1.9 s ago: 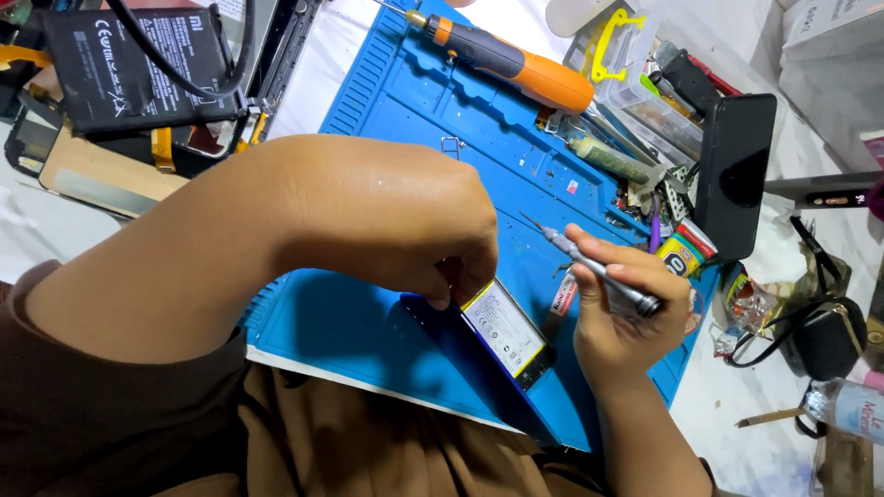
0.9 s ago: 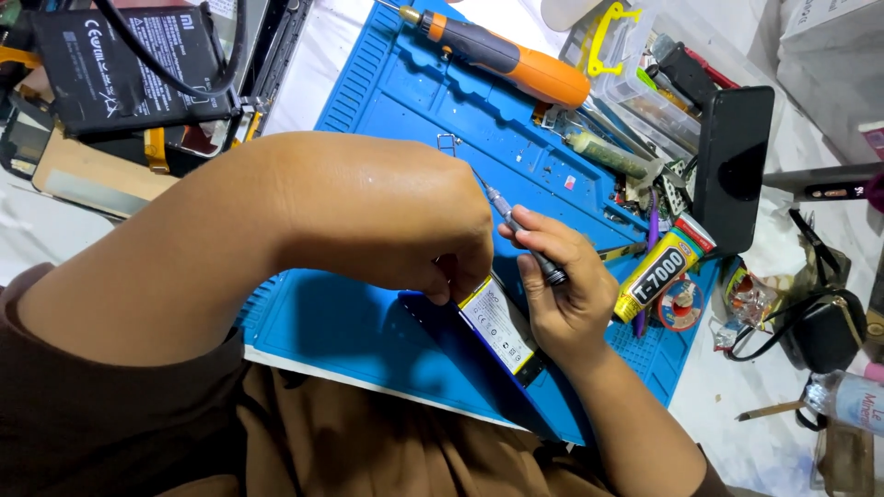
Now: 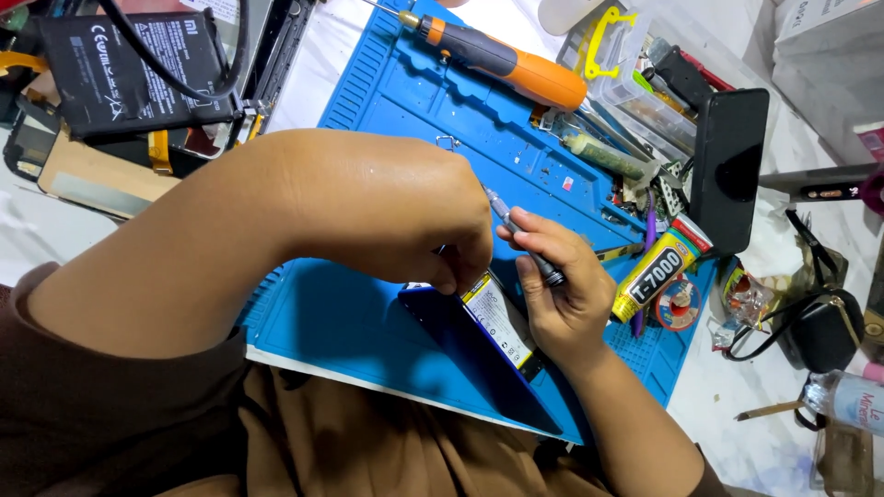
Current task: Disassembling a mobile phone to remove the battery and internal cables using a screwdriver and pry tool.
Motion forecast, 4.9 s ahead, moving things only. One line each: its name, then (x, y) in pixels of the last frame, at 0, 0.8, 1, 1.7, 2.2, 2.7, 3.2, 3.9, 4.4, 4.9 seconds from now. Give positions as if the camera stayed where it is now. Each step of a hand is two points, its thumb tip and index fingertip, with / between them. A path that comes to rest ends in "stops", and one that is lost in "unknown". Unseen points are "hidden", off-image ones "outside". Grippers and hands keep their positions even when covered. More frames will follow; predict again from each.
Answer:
silver precision screwdriver: (522, 235) (626, 311) (621, 306) (565, 249) (562, 259) (590, 262) (585, 262) (567, 262) (607, 262) (602, 262)
blue Vivo back cover: (474, 358) (493, 359) (492, 359) (484, 348) (484, 343) (494, 345) (476, 343) (481, 334) stops
opened phone body with battery: (496, 319) (511, 323) (510, 323) hidden hidden hidden hidden (432, 269) stops
left hand: (439, 278)/(447, 302) (246, 352)/(291, 259) (286, 360)/(335, 295) (315, 335)/(327, 270) (249, 369)/(229, 253) (299, 321)/(347, 267) (323, 303)/(304, 283) (243, 370)/(262, 353) (246, 399)/(279, 404) (260, 399)/(293, 395)
right hand: (523, 256)/(519, 241) (640, 329)/(674, 323) (636, 322)/(669, 314) (566, 251)/(582, 263) (565, 261)/(581, 264) (584, 262)/(605, 255) (579, 261)/(597, 255) (561, 258)/(580, 259) (613, 263)/(644, 256) (601, 264)/(631, 260)

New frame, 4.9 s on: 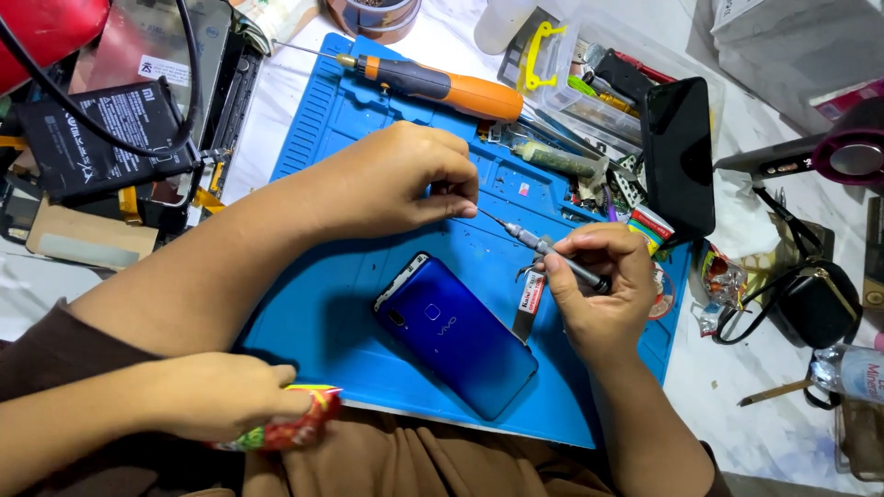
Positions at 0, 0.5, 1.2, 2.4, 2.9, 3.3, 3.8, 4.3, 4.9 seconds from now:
silver precision screwdriver: (550, 253) (541, 254) (542, 258) (610, 273) (606, 265) (605, 271) (581, 255) (584, 237) (583, 239)
left hand: (257, 421)/(289, 415) (269, 275)/(273, 228) (476, 197)/(459, 201) unknown
right hand: (550, 255)/(574, 247) (542, 256)/(561, 248) (538, 247)/(553, 251) (604, 265)/(633, 263) (595, 260)/(627, 258) (583, 266)/(625, 255) (564, 253)/(631, 225) (571, 237)/(631, 220) (568, 237)/(630, 217)

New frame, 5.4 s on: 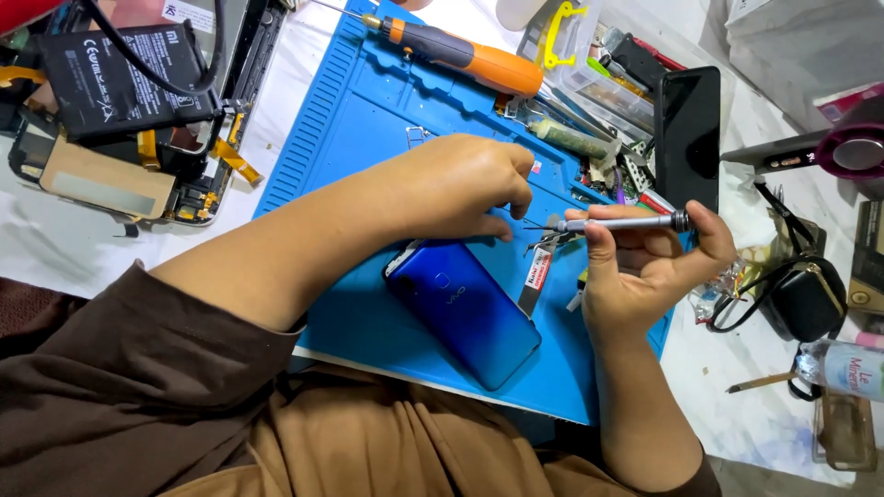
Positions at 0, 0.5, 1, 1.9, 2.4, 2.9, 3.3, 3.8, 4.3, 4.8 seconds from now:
silver precision screwdriver: (612, 224) (616, 235) (647, 260) (655, 259) (653, 240) (630, 245) (612, 253) (544, 257) (535, 256) (511, 257)
blue Vivo back cover: (464, 311) (464, 311) (464, 311) (464, 311) (474, 314) (474, 308) (475, 319) (474, 338) stops
opened phone body with battery: hidden hidden hidden hidden hidden hidden (493, 282) (472, 279) stops
left hand: (502, 241)/(512, 219) (509, 240)/(513, 235) (532, 246)/(538, 236) (514, 250)/(530, 210) (413, 332)/(452, 263) (402, 316)/(453, 245) (395, 300)/(463, 259) (420, 266)/(454, 285) (429, 264)/(458, 285) (429, 271)/(454, 287)
right hand: (596, 221)/(679, 211) (597, 232)/(690, 231) (629, 258)/(737, 267) (638, 257)/(748, 274) (641, 237)/(737, 241) (612, 243)/(705, 243) (594, 253)/(683, 248) (521, 265)/(598, 258) (512, 272)/(588, 255) (499, 280)/(544, 242)

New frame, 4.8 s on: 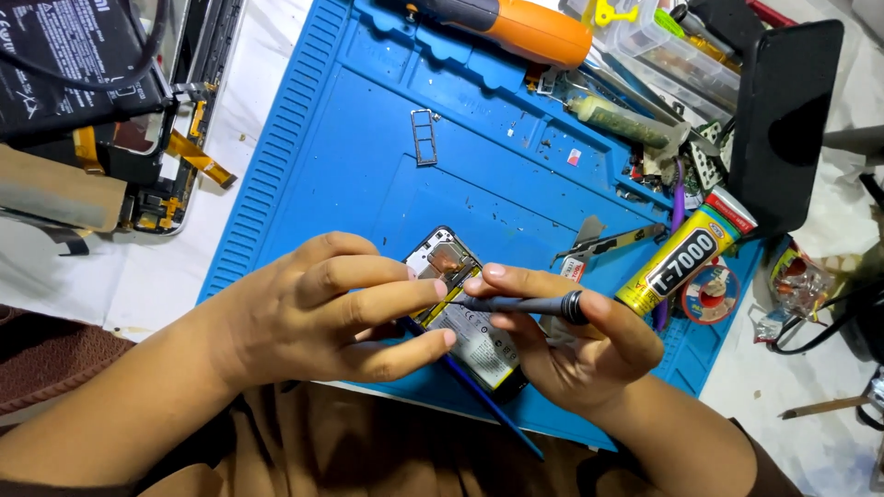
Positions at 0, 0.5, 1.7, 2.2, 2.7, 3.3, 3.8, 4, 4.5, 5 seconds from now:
silver precision screwdriver: (522, 304) (513, 308) (500, 339) (495, 348) (489, 356) (491, 366) (477, 381) (472, 381) (489, 372) (663, 238)
blue Vivo back cover: (478, 392) (485, 387) (480, 390) (475, 399) (472, 399) (471, 404) (459, 405) (455, 407) (462, 410) (459, 402)
opened phone body with battery: (472, 324) (471, 319) (465, 308) (458, 318) (456, 318) (462, 310) (459, 310) (458, 308) (457, 311) (467, 320)
right hand: (507, 323)/(566, 299) (507, 318)/(570, 322) (524, 367)/(484, 326) (493, 361)/(501, 356) (502, 371)/(471, 325) (518, 389)/(480, 359) (515, 426)/(477, 378) (514, 421)/(483, 399) (510, 385)/(530, 406) (636, 229)/(784, 263)

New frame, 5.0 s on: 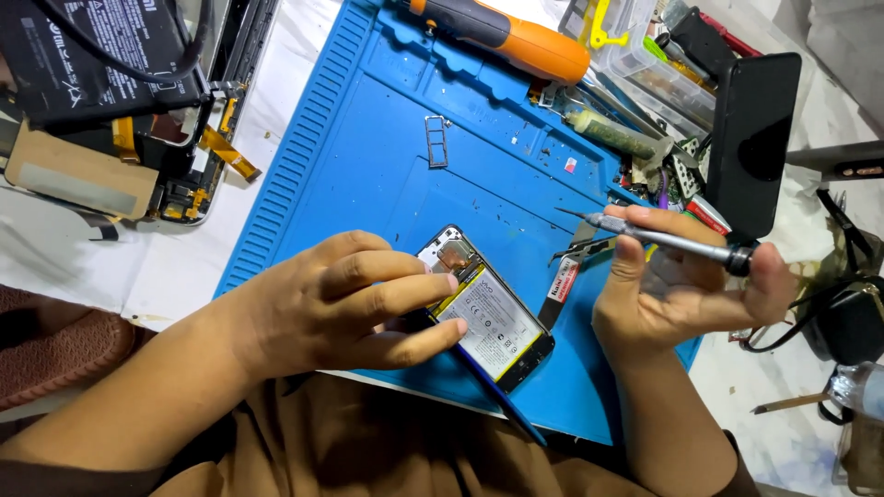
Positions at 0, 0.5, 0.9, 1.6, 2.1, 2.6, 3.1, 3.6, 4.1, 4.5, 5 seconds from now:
silver precision screwdriver: (660, 237) (646, 221) (644, 230) (644, 242) (641, 241) (638, 240) (640, 247) (526, 319) (536, 280) (511, 293) (538, 285)
blue Vivo back cover: (483, 381) (488, 383) (490, 384) (490, 379) (490, 377) (489, 379) (490, 388) (487, 371) (479, 331) (469, 324) (488, 311)
opened phone body with battery: (485, 311) (489, 314) (492, 318) (492, 317) (492, 316) (491, 317) (491, 320) (484, 309) (406, 281) (425, 311) (452, 351)
left hand: (435, 297)/(456, 329) (430, 289)/(458, 328) (424, 283)/(460, 330) (429, 288)/(463, 328) (427, 286)/(463, 325) (417, 282)/(461, 329) (423, 286)/(458, 332) (421, 299)/(463, 332) (410, 324)/(465, 310) (417, 316)/(459, 301) (413, 306)/(442, 273)
right hand: (635, 231)/(762, 255) (623, 213)/(712, 230) (615, 221)/(707, 242) (613, 233)/(708, 260) (611, 235)/(706, 260) (607, 233)/(703, 257) (619, 248)/(691, 269) (523, 386)/(521, 367) (532, 324)/(534, 329) (459, 390)/(507, 321) (500, 384)/(516, 309)

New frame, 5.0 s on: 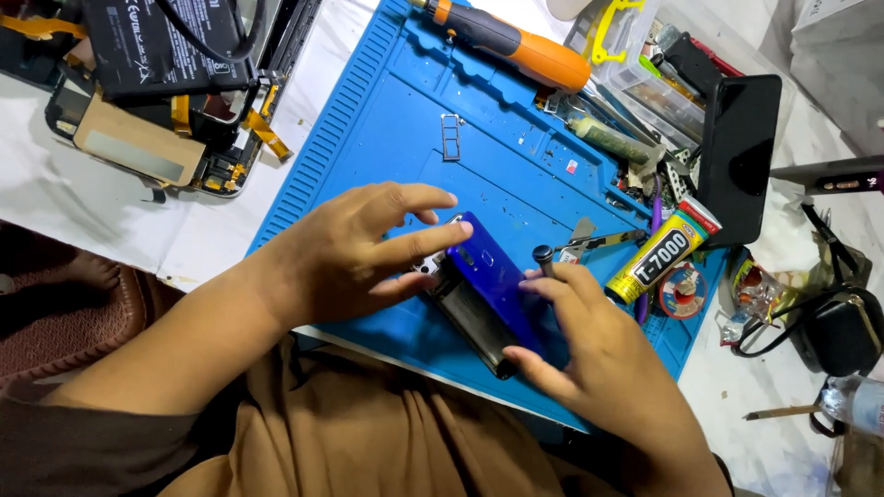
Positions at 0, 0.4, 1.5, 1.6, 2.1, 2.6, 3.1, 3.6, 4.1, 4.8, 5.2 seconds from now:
silver precision screwdriver: (546, 261) (560, 262) (518, 284) (517, 288) (752, 227) (728, 211) (721, 225) (689, 215) (704, 219) (733, 210) (713, 214)
left hand: (432, 275)/(463, 237) (419, 238)/(437, 228) (415, 274)/(429, 270) (419, 275)/(430, 272) (557, 274)/(563, 275) (552, 86)/(557, 99) (554, 100)/(558, 113) (550, 108)/(556, 119) stops
right hand: (508, 352)/(525, 283) (530, 338)/(531, 277) (482, 364)/(516, 300) (478, 367)/(515, 303) (722, 224)/(721, 217) (708, 198)/(739, 200) (718, 214)/(716, 208) (687, 216)/(675, 196) (701, 224)/(702, 213) (711, 219)/(737, 210) (682, 212)/(720, 205)

